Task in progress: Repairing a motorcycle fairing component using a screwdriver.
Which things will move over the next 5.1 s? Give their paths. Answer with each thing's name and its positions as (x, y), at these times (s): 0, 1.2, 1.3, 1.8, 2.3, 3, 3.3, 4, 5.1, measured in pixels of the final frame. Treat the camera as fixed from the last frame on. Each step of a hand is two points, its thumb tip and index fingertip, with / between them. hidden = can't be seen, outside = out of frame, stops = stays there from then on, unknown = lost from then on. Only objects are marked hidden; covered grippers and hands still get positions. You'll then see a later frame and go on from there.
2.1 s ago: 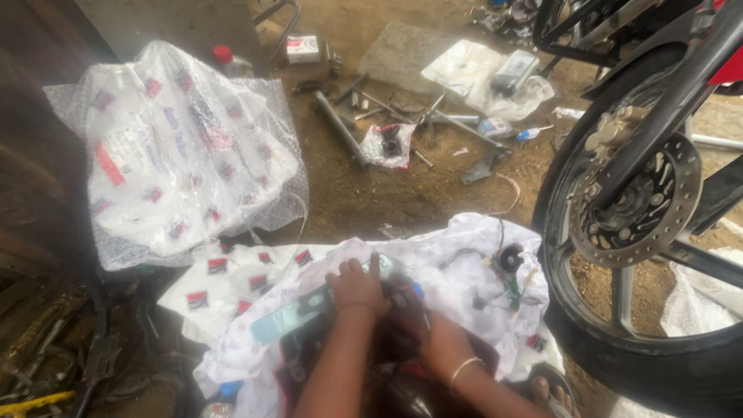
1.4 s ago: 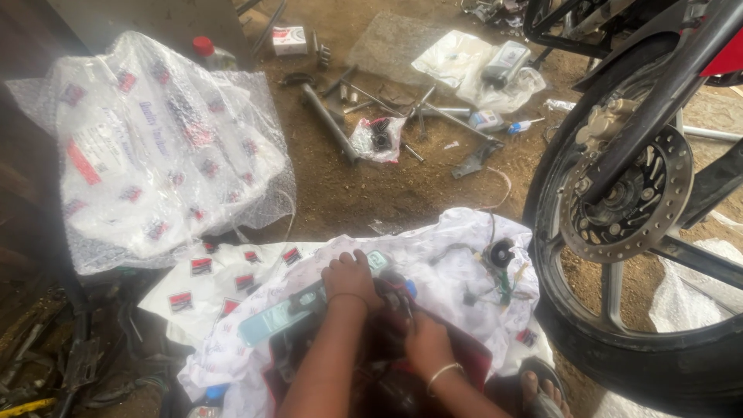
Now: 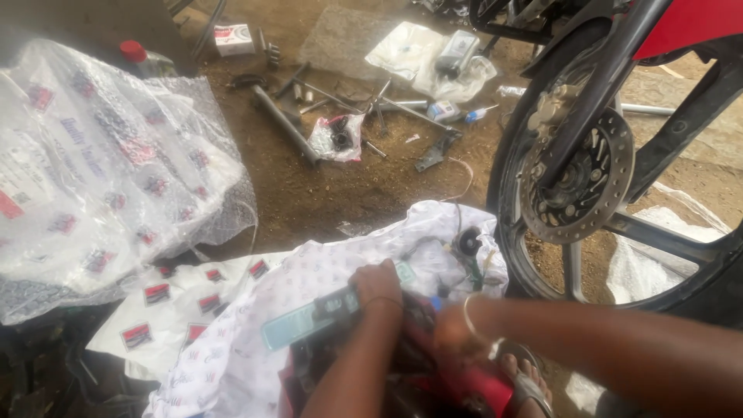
red and black motorcycle fairing with pale blue plate: (377, 354) (373, 356) (373, 354) (375, 353) (375, 355) (376, 355) (378, 362) (372, 361) (362, 352)
slim metal screwdriver: (427, 320) (400, 313) (399, 310) (404, 312) (406, 305) (414, 320) (409, 321) (412, 309) (408, 288)
left hand: (385, 273)/(382, 271) (374, 296)/(356, 267) (373, 295)/(355, 265) (375, 293)/(358, 266) (374, 295)/(356, 266) (371, 286)/(356, 262) (407, 317)/(363, 273) (386, 300)/(352, 260) (402, 301)/(392, 296)
right hand: (464, 366)/(453, 358) (395, 326)/(397, 328) (397, 327)/(401, 327) (395, 328)/(396, 330) (402, 321)/(400, 326) (417, 349)/(425, 337) (406, 348)/(410, 350) (426, 327)/(434, 324) (423, 306)/(415, 294)

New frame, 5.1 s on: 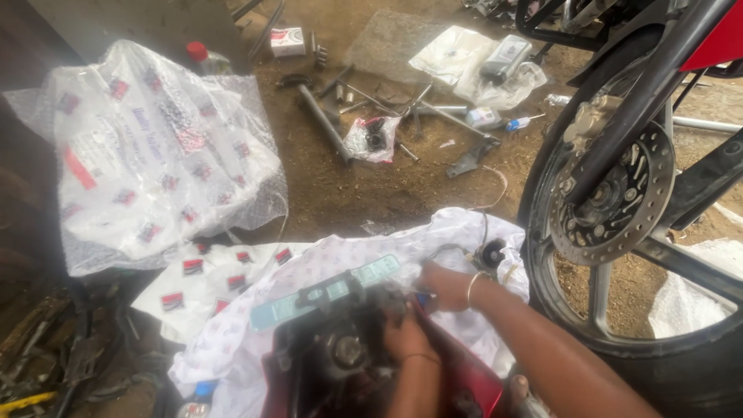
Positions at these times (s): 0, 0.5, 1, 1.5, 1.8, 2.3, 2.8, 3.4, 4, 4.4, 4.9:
slim metal screwdriver: (416, 291) (411, 290) (416, 290) (418, 291) (416, 290) (413, 272) (437, 266) hidden hidden hidden hidden
left hand: (410, 304)/(402, 298) (407, 300)/(403, 297) (412, 302)/(410, 300) (410, 301)/(393, 298) (411, 304)/(406, 297) (411, 297)/(406, 292) (409, 297)/(402, 293) (427, 309)/(424, 306) (408, 303)/(409, 301) (413, 306)/(406, 292) (416, 302)/(410, 292)
right hand: (428, 311)/(422, 299) (427, 308)/(421, 297) (426, 311)/(413, 298) (426, 311)/(414, 296) (419, 305)/(404, 293) (422, 300)/(413, 291) (431, 270)/(429, 265) (418, 277)/(418, 295) (397, 275)/(411, 294) (404, 267)/(408, 289) (408, 268)/(412, 287)

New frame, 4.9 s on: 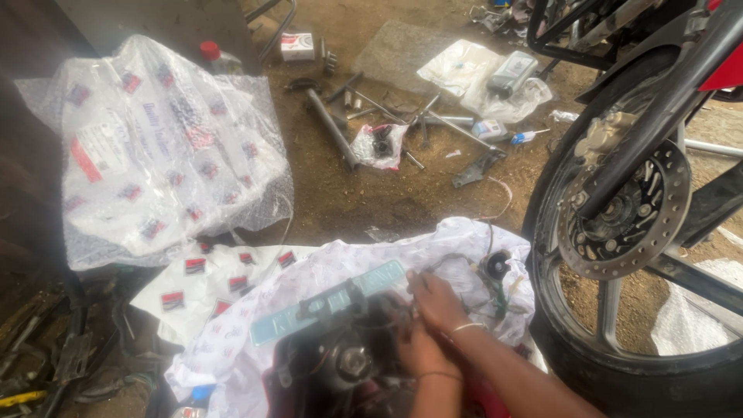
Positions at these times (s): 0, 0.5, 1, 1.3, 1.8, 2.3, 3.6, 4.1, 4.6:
left hand: (419, 308)/(412, 298) (407, 302)/(410, 301) (408, 307)/(406, 300) (405, 302)/(408, 298) (407, 301)/(410, 297) (415, 301)/(409, 295) stops
right hand: (412, 274)/(414, 293) (415, 285)/(415, 303) (415, 289)/(417, 294) (412, 292)/(413, 293) (420, 313)/(412, 296) (438, 308)/(417, 302) (426, 300)/(421, 285) (426, 298)/(413, 272) (433, 316)/(415, 299)

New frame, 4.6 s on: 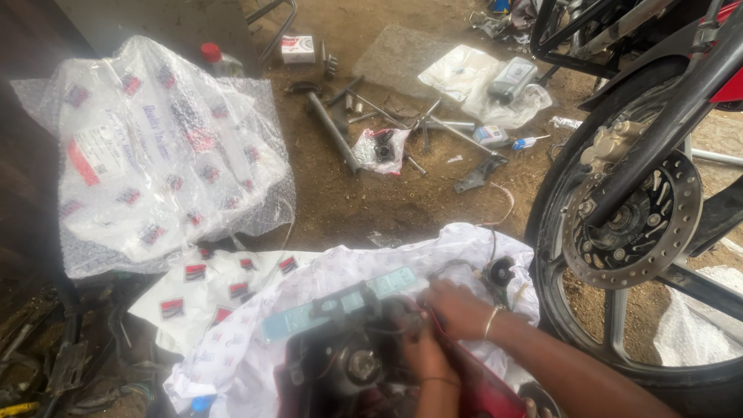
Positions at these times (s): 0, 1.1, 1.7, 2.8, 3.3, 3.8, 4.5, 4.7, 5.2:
turn indicator with wire: hidden hidden hidden hidden hidden hidden hidden (450, 316) (465, 316)
right hand: (442, 328)/(424, 310) (443, 321)/(415, 301) (441, 316)/(423, 309) (446, 318)/(430, 305) (444, 322)/(426, 297) (454, 331)/(421, 300) (447, 319)/(434, 307) (451, 332)/(438, 312) (470, 337)/(459, 328)

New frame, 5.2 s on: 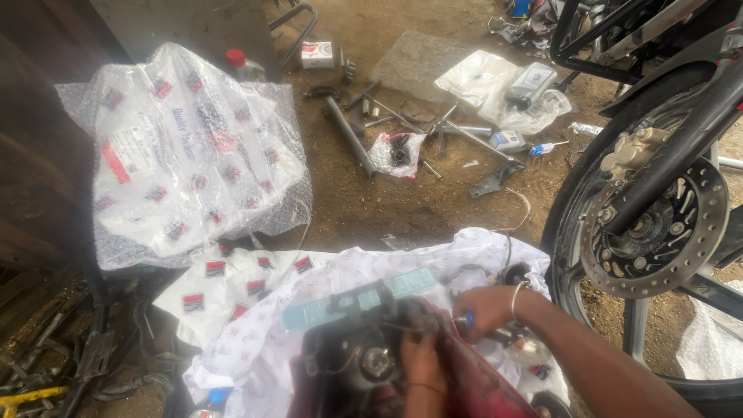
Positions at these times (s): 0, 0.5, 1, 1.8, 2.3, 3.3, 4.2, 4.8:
red and black motorcycle fairing with pale blue plate: (395, 358) (408, 351) (419, 349) (410, 343) (412, 347) (380, 364) (379, 364) (383, 371)
turn indicator with wire: (471, 319) (502, 287) (574, 219) (478, 286) (476, 294) (470, 311) stops
left hand: (433, 321)/(427, 313) (429, 317)/(416, 302) (437, 319)/(421, 299) (434, 344)/(413, 317) (426, 313)/(421, 304) (359, 334)/(346, 275) (354, 332)/(358, 322) (367, 340)/(368, 330)
right hand: (477, 340)/(466, 332) (502, 304)/(500, 304) (569, 214)/(572, 210) (491, 251)/(499, 243) (432, 313)/(436, 263) (403, 319)/(390, 295) (396, 325)/(378, 304) (390, 329)/(385, 317)

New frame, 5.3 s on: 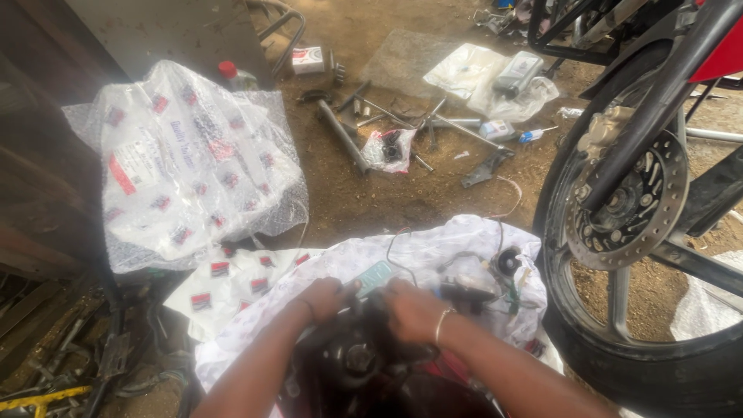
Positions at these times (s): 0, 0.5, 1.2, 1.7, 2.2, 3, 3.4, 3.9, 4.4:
red and black motorcycle fairing with pale blue plate: (377, 354) (381, 352) (387, 344) (409, 342) (419, 346) (422, 350) (419, 345) (419, 338) (423, 338)
left hand: (358, 282)/(351, 307) (364, 279)/(356, 305) (332, 398)/(305, 335) (329, 369)/(326, 340) (332, 373)/(334, 349) (325, 372)/(330, 345) (330, 369)/(343, 351) (329, 372)/(337, 347) (337, 374)/(340, 351)
right hand: (393, 320)/(375, 296) (393, 305)/(377, 292) (364, 353)/(367, 330) (339, 315)/(333, 325) (351, 325)/(344, 331) (357, 326)/(352, 333) (352, 325)/(344, 336) (352, 332)/(344, 323) (349, 327)/(343, 340)

